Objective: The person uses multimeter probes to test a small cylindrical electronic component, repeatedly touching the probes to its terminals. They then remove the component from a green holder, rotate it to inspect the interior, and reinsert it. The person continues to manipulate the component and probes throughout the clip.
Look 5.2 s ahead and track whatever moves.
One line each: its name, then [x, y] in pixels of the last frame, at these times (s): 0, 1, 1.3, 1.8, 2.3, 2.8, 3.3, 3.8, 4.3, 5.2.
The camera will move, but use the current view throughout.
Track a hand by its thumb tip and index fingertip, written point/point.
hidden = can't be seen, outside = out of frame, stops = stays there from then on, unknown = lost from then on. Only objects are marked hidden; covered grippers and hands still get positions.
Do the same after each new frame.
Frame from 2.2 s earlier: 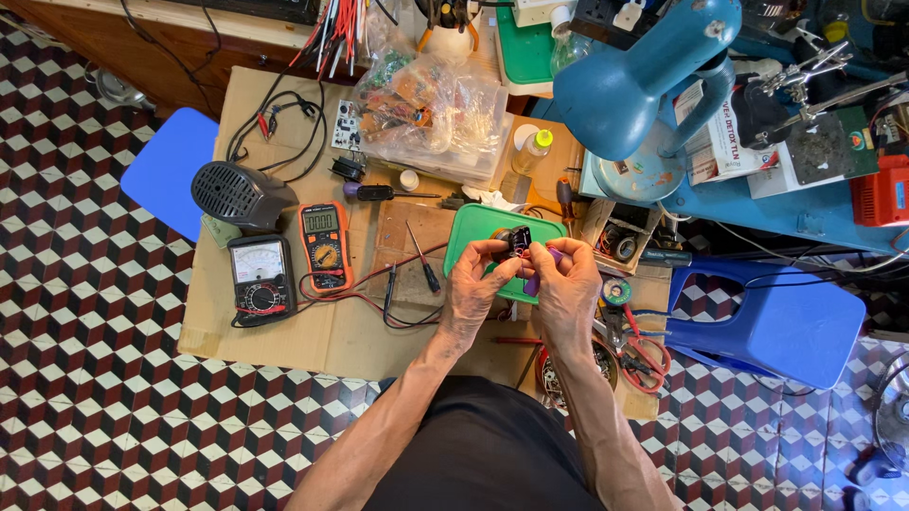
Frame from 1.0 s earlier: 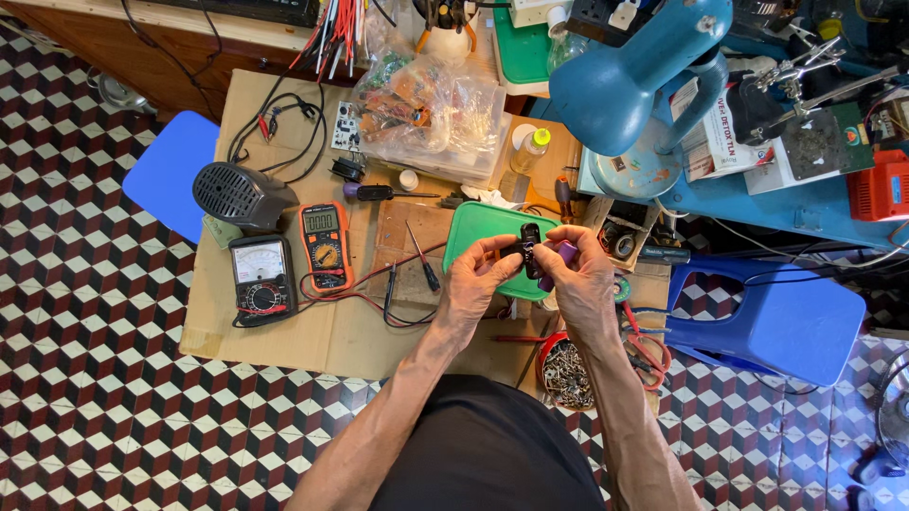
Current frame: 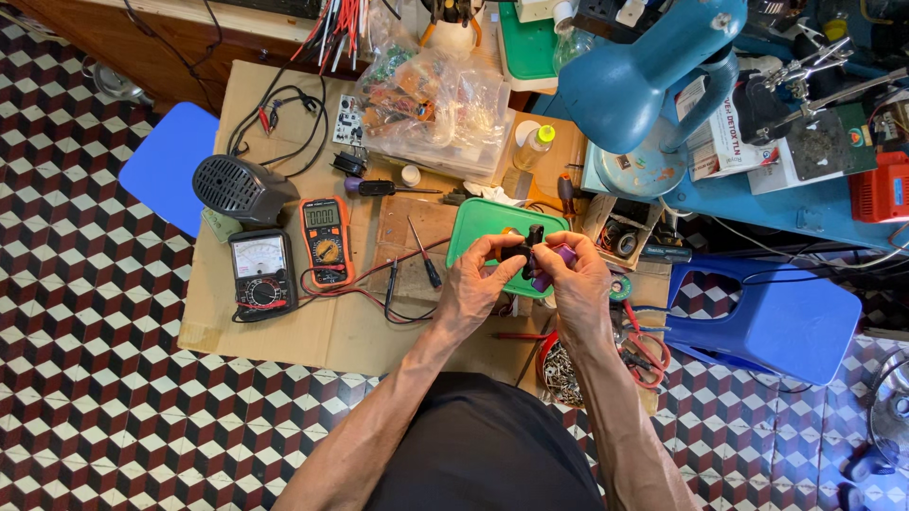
small black plastic battery holder: [533, 250] [504, 247] [507, 249] [502, 251] [500, 250] [507, 248] [504, 246] stops
purple cylindrical battery: [557, 263] [520, 260] [516, 253] [511, 255] [511, 253] [527, 243] [518, 247] [512, 249] stops
left hand: [520, 262]/[518, 243] [495, 255]/[493, 248] [503, 256]/[497, 253] [499, 255]/[495, 249] [498, 251]/[488, 247] [498, 250]/[488, 243] [499, 251]/[488, 243] [500, 250]/[490, 245] [498, 255]/[491, 242] [495, 258]/[486, 250]
right hand: [540, 246]/[547, 237] [509, 267]/[519, 239] [511, 261]/[527, 232] [524, 254]/[522, 244] [514, 264]/[536, 254] [523, 259]/[524, 258] [525, 261]/[519, 249] [508, 273]/[530, 248] [510, 272]/[518, 261] [507, 275]/[512, 229]

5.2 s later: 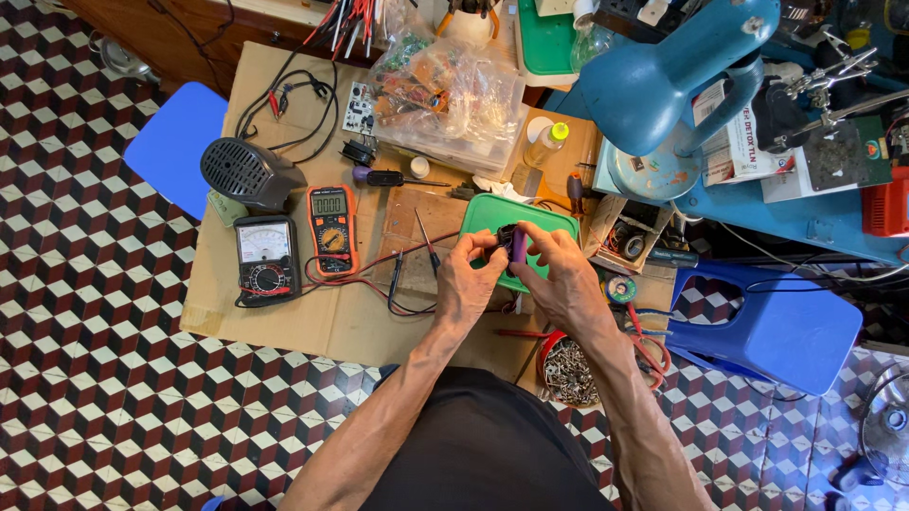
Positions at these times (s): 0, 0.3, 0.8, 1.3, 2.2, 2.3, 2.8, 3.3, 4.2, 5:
purple cylindrical battery: [518, 247] [516, 250] [513, 248] [517, 236] [505, 234] [510, 236] [511, 242] [510, 241] [508, 239] [523, 241]
left hand: [503, 253]/[493, 245] [509, 255]/[499, 246] [501, 252]/[493, 242] [497, 243]/[491, 237] [488, 231]/[490, 225] [493, 233]/[493, 227] [496, 236]/[501, 229] [497, 238]/[488, 235] [517, 288]/[494, 222] [494, 233]/[514, 226]
right hand: [516, 270]/[522, 225] [514, 260]/[520, 230] [518, 259]/[524, 225] [522, 251]/[525, 237] [504, 242]/[515, 239] [509, 242]/[514, 241] [511, 244]/[512, 243] [510, 245]/[521, 247] [506, 246]/[510, 234] [530, 246]/[526, 229]

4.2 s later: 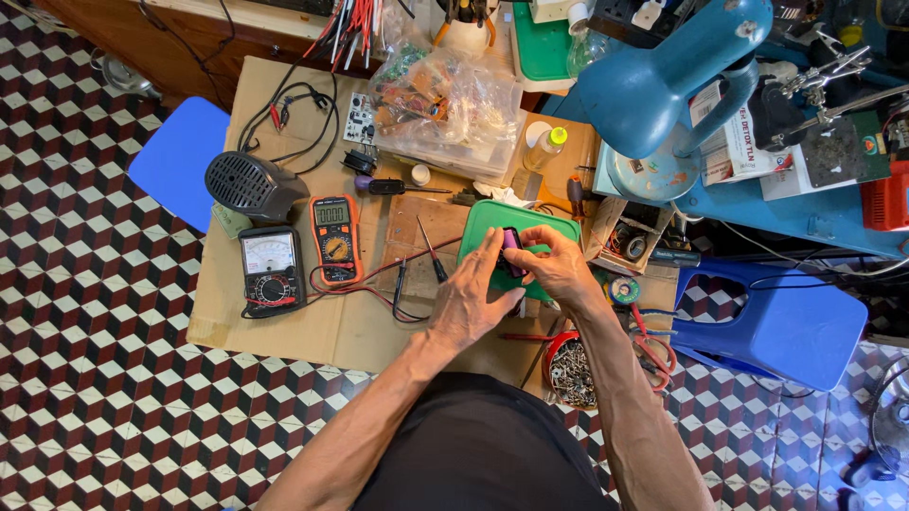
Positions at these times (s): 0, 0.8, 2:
small black plastic battery holder: [513, 251] [515, 245] [492, 244]
purple cylindrical battery: [511, 244] [525, 246] [496, 255]
left hand: [521, 293]/[496, 228] [496, 239]/[515, 231] [492, 240]/[484, 222]
right hand: [509, 252]/[513, 240] [532, 251]/[528, 234] [522, 238]/[517, 231]

